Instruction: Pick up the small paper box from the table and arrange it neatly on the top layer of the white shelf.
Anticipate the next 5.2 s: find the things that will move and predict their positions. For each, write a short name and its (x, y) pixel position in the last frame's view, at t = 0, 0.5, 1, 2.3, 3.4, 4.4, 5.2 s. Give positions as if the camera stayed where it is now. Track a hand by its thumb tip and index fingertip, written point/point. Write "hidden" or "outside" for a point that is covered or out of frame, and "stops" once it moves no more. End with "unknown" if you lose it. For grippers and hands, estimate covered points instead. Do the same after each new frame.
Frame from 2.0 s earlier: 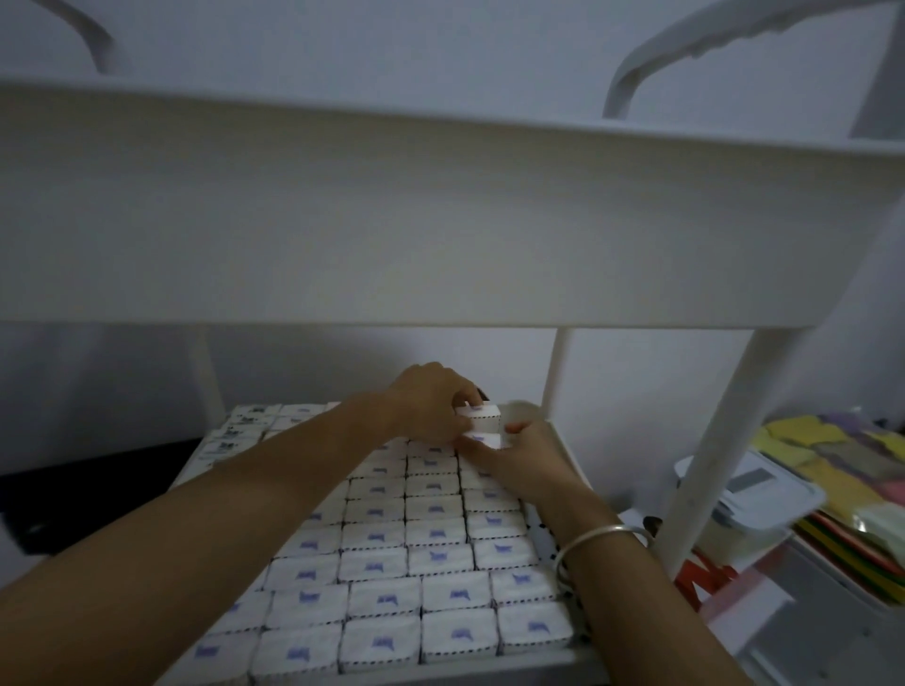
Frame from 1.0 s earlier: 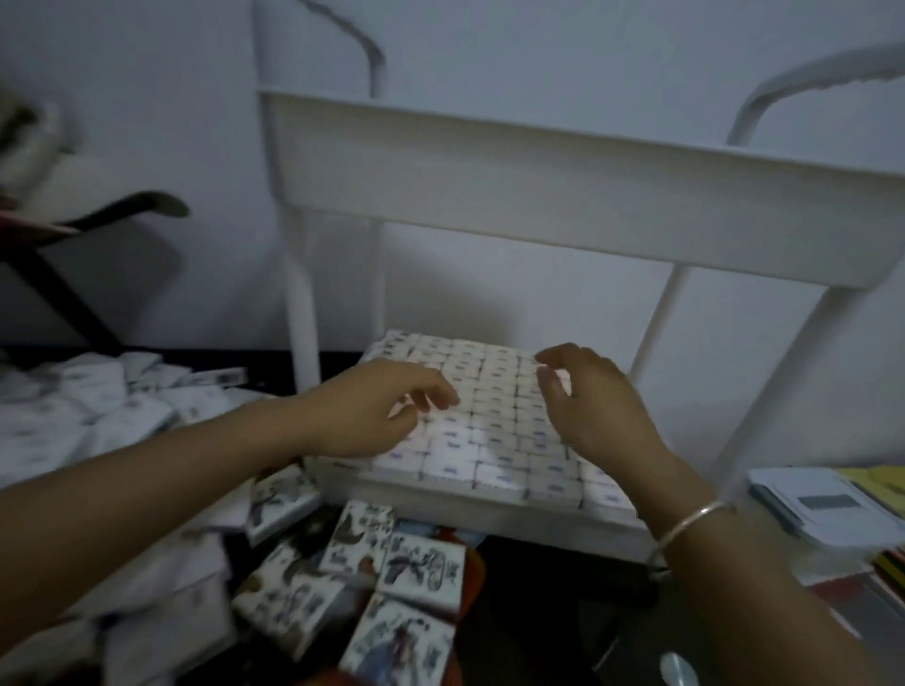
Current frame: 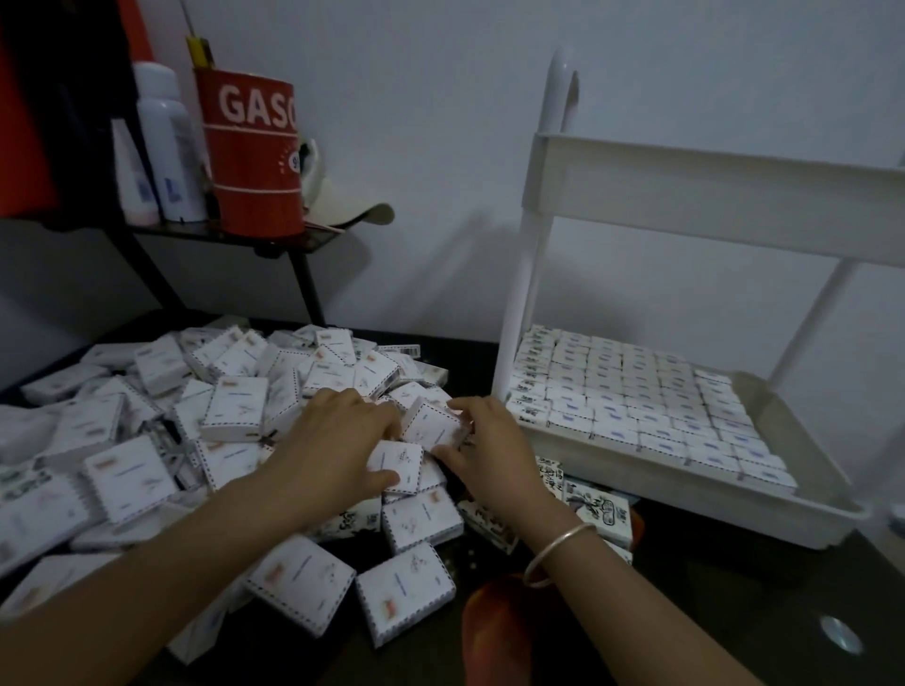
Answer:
small white paper box: (431, 424) (550, 387) (755, 365) (702, 372) (699, 385) hidden hidden
small white paper box: (396, 465) (467, 429) (654, 382) (714, 334) (706, 369) hidden hidden
small white paper box: (421, 518) (421, 518) (421, 518) (421, 518) (421, 518) (421, 518) (441, 506)
left hand: (411, 467)/(412, 426) (482, 443)/(473, 411) (673, 378)/(680, 357) (710, 331)/(712, 313) (680, 357)/(707, 359) (403, 466)/(439, 471) (443, 605)/(431, 535)
right hand: (434, 443)/(448, 398) (541, 404)/(557, 390) (745, 375)/(760, 373) (722, 373)/(713, 370) (736, 383)/(718, 383) (427, 507)/(421, 480) (442, 528)/(430, 468)

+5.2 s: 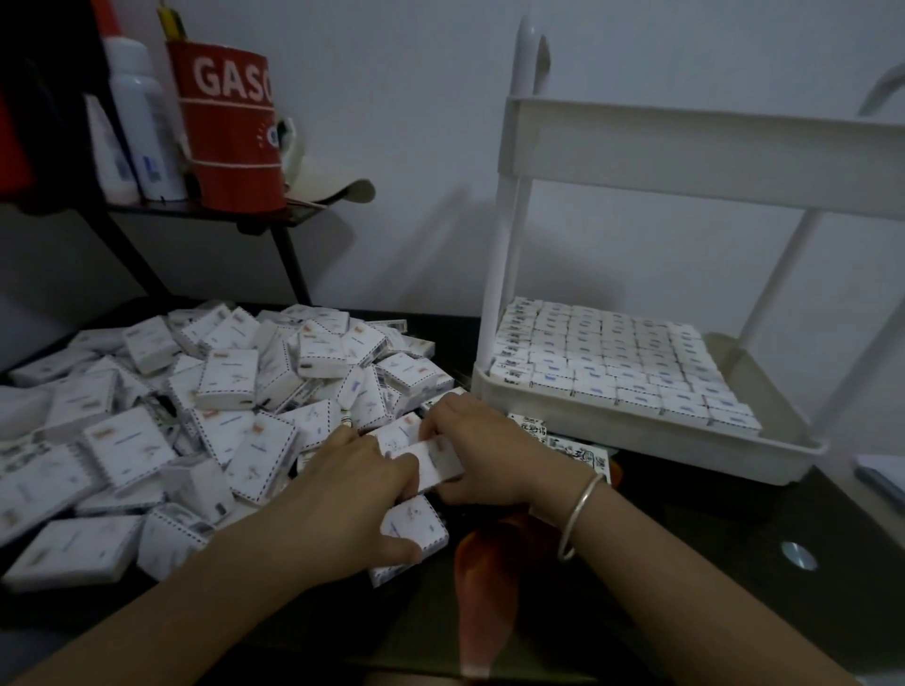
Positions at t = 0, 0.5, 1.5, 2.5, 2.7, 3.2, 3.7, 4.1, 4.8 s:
small white paper box: (431, 463) (583, 391) (795, 420) (794, 428) (795, 429) (793, 427) (794, 427) (795, 428) hidden
small white paper box: (413, 533) (528, 431) (778, 357) (795, 365) (795, 355) (795, 390) (781, 412) (781, 412) hidden
small white paper box: (396, 433) (396, 433) hidden hidden hidden hidden hidden hidden (421, 444)
left hand: (436, 546)/(423, 487) (546, 455)/(534, 416) (779, 364)/(761, 334) (782, 358)/(788, 341) (778, 351)/(757, 337) (781, 401)/(795, 375) (726, 389)/(753, 386) (450, 447)/(478, 440) (406, 432)/(403, 438)
right hand: (434, 483)/(420, 428) (588, 373)/(581, 350) (767, 428)/(773, 392) (770, 434)/(763, 423) (770, 436)/(765, 424) (786, 446)/(785, 423) (755, 422)/(752, 399) (538, 417)/(516, 406) (395, 383)/(409, 352)

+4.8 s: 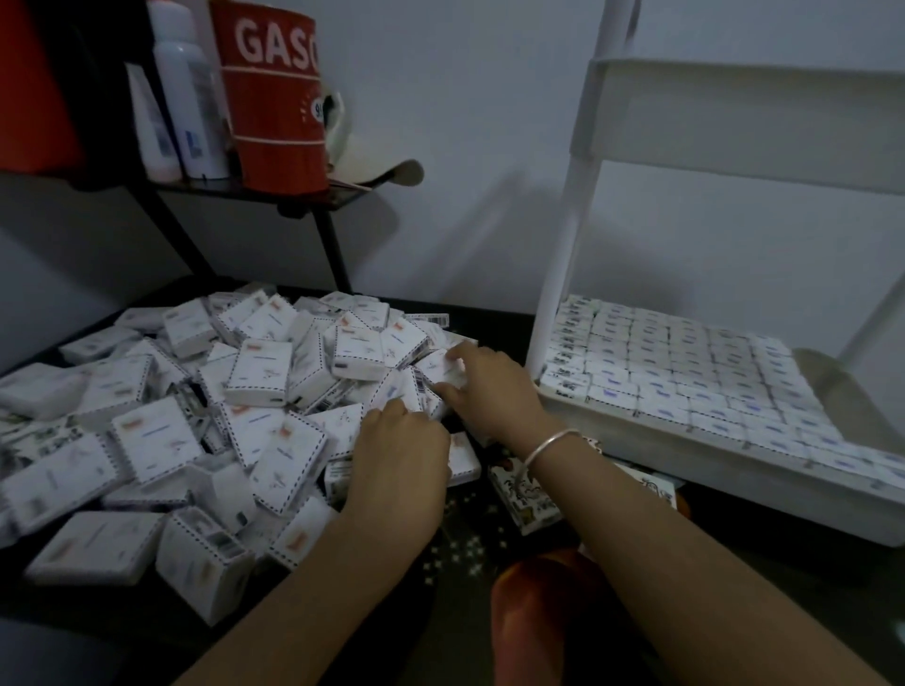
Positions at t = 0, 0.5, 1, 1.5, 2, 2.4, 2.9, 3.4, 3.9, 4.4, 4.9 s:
small white paper box: (441, 371) (537, 364) (853, 387) (848, 394) (819, 423) hidden hidden hidden hidden hidden hidden
small white paper box: (460, 458) (484, 449) (742, 437) (839, 389) (889, 359) (878, 401) (850, 421) stops
small white paper box: hidden (469, 376) (469, 376) (469, 376) (469, 376) (469, 376) (469, 376) (469, 376) (460, 373) (457, 367) (551, 363)
small white paper box: hidden (436, 387) (436, 387) (436, 387) (436, 387) (436, 387) (436, 387) (436, 387) (436, 387) (436, 390) (487, 390)
left hand: (443, 443)/(439, 447) (483, 459)/(482, 415) (727, 423)/(734, 396) (819, 366)/(793, 341) (869, 360)/(866, 333) (850, 411)/(864, 397) (788, 386)/(844, 410) (623, 348)/(672, 369) (413, 350)/(439, 356) (422, 413)/(437, 360) (508, 381)/(486, 369)
right hand: (434, 384)/(450, 351) (551, 380)/(565, 342) (902, 386)/outside outside/(890, 378) (877, 433)/(850, 398) (878, 426)/(840, 400) (875, 442)/(871, 385) (720, 413)/(680, 389) (480, 380)/(473, 351) (474, 374)/(472, 342) (556, 375)/(550, 334)

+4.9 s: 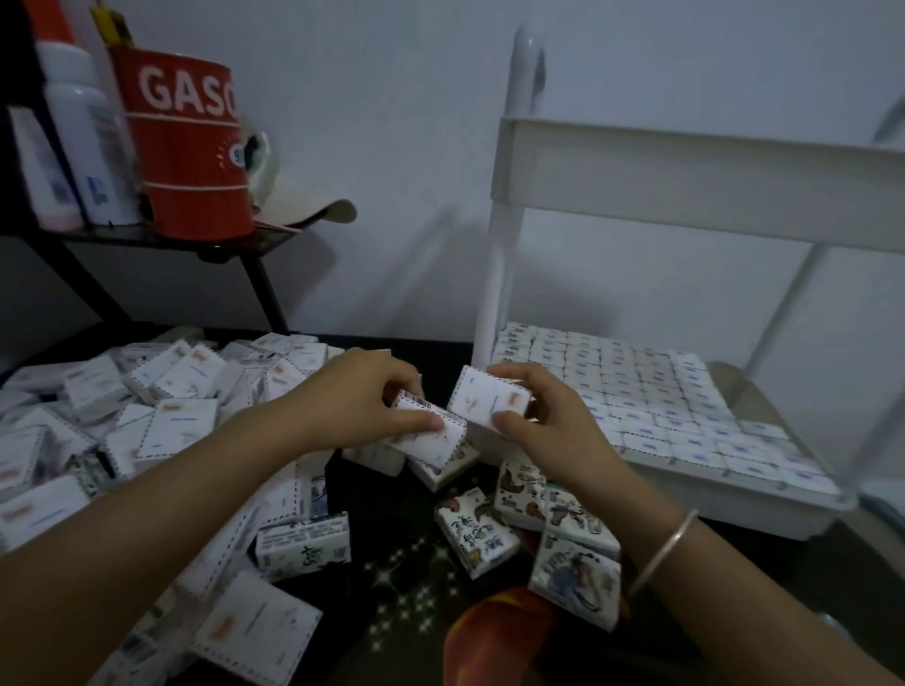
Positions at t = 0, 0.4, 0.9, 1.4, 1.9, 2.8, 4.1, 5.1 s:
small white paper box: (489, 399) (657, 403) (789, 391) (740, 365) hidden hidden hidden hidden
small white paper box: (428, 430) (555, 423) (657, 417) (667, 396) (692, 390) (740, 393) hidden hidden
small white paper box: hidden hidden hidden hidden hidden hidden (394, 381) (520, 418)
small white paper box: hidden hidden hidden hidden hidden hidden (351, 388) (459, 392)
left hand: (447, 422)/(426, 410) (580, 397)/(558, 411) (665, 377)/(666, 400) (675, 356)/(678, 371) (697, 362)/(677, 336) (725, 397)/(741, 376) (347, 377)/(348, 336) (479, 404)/(464, 368)
right hand: (495, 411)/(486, 370) (658, 418)/(656, 369) (784, 394)/(797, 364) (759, 378)/(757, 347) (726, 383)/(761, 401) (724, 400)/(792, 366) (386, 395)/(397, 410) (542, 397)/(520, 392)

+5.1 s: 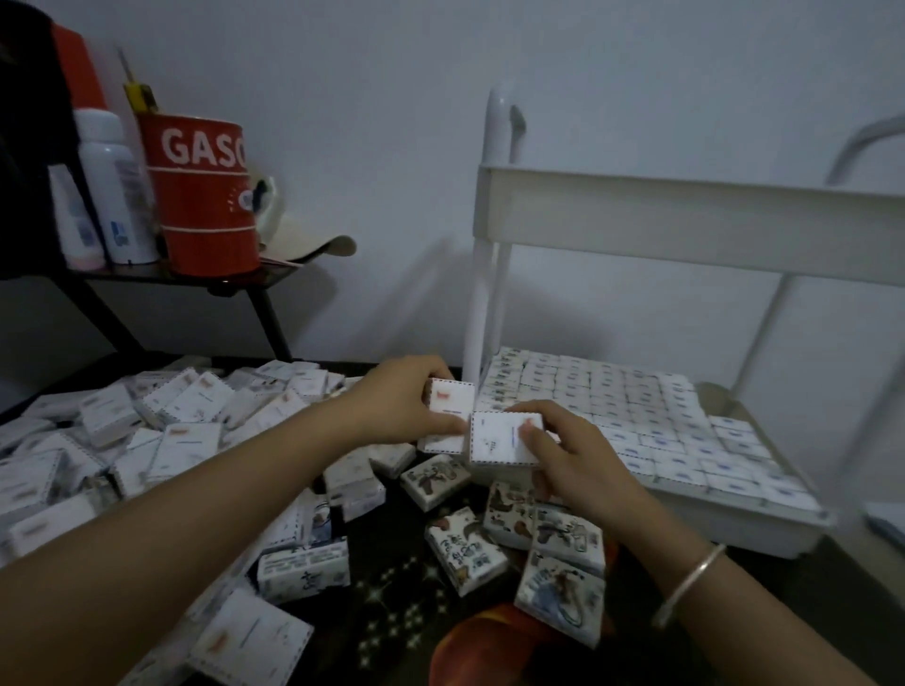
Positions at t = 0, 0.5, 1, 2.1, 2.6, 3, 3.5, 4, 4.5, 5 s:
small white paper box: (505, 438) (712, 394) (718, 388) (708, 416) (708, 418) hidden hidden hidden hidden hidden
small white paper box: (448, 414) (624, 407) (653, 385) (717, 372) (734, 382) (732, 399) (725, 400) (716, 400) hidden hidden
left hand: (467, 426)/(452, 391) (616, 415)/(619, 388) (656, 392)/(633, 368) (681, 365)/(720, 373) (723, 395)/(732, 355) (721, 408)/(730, 398) (643, 374)/(681, 385) (381, 412)/(413, 430) (367, 380)/(373, 365) (392, 416)/(391, 359)
right hand: (525, 418)/(505, 413) (729, 383)/(751, 363) (750, 395)/(736, 366) (729, 409)/(716, 404) (726, 412)/(731, 407) (728, 411)/(744, 392) (726, 404)/(720, 377) (451, 421)/(444, 416) (380, 441)/(402, 442) (377, 454)/(386, 433)

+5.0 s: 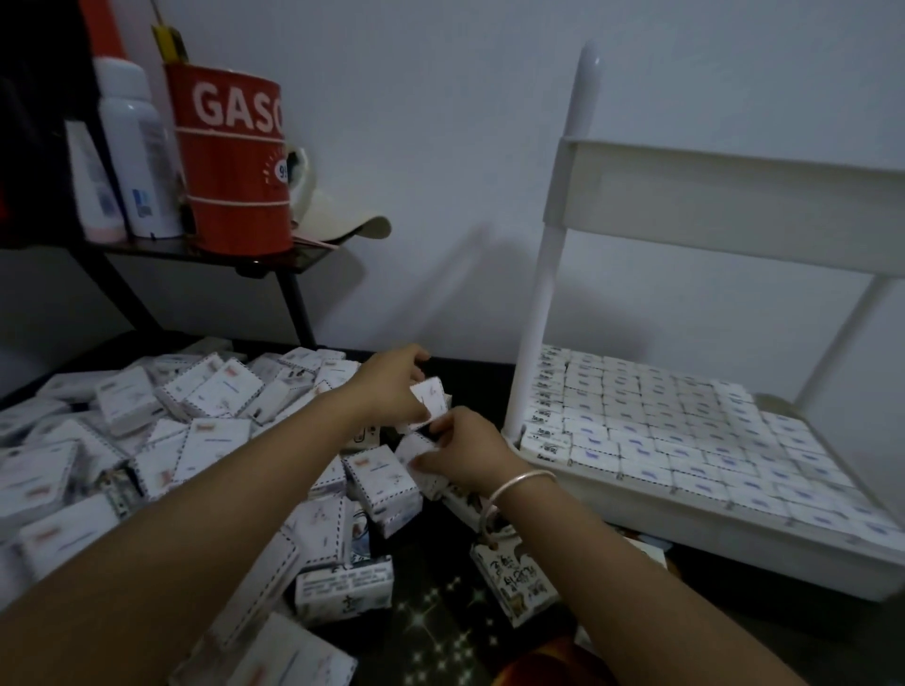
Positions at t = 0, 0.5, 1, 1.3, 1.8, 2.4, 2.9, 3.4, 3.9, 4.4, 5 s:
small white paper box: (420, 458) (551, 472) (805, 468) (833, 373) (772, 393) (773, 402) (773, 411) hidden hidden hidden hidden
small white paper box: (427, 402) (495, 423) (686, 436) (719, 400) (713, 370) (758, 362) (770, 378) (779, 405) hidden hidden hidden
left hand: (430, 415)/(429, 352) (504, 437)/(506, 384) (696, 414)/(698, 407) (721, 425)/(724, 391) (713, 356)/(695, 353) (744, 347)/(753, 334) (770, 372)/(763, 361) (773, 398)/(766, 396) (701, 386)/(726, 395) (414, 469)/(451, 483) (314, 401)/(340, 354)
right hand: (414, 456)/(424, 434) (539, 458)/(545, 429) (789, 451)/(810, 426) (829, 366)/(848, 343) (805, 406)/(780, 386) (791, 413)/(773, 394) (799, 412)/(791, 399) (809, 406)/(814, 397) (762, 387)/(746, 367) (498, 456)/(490, 462) (394, 408)/(382, 401)

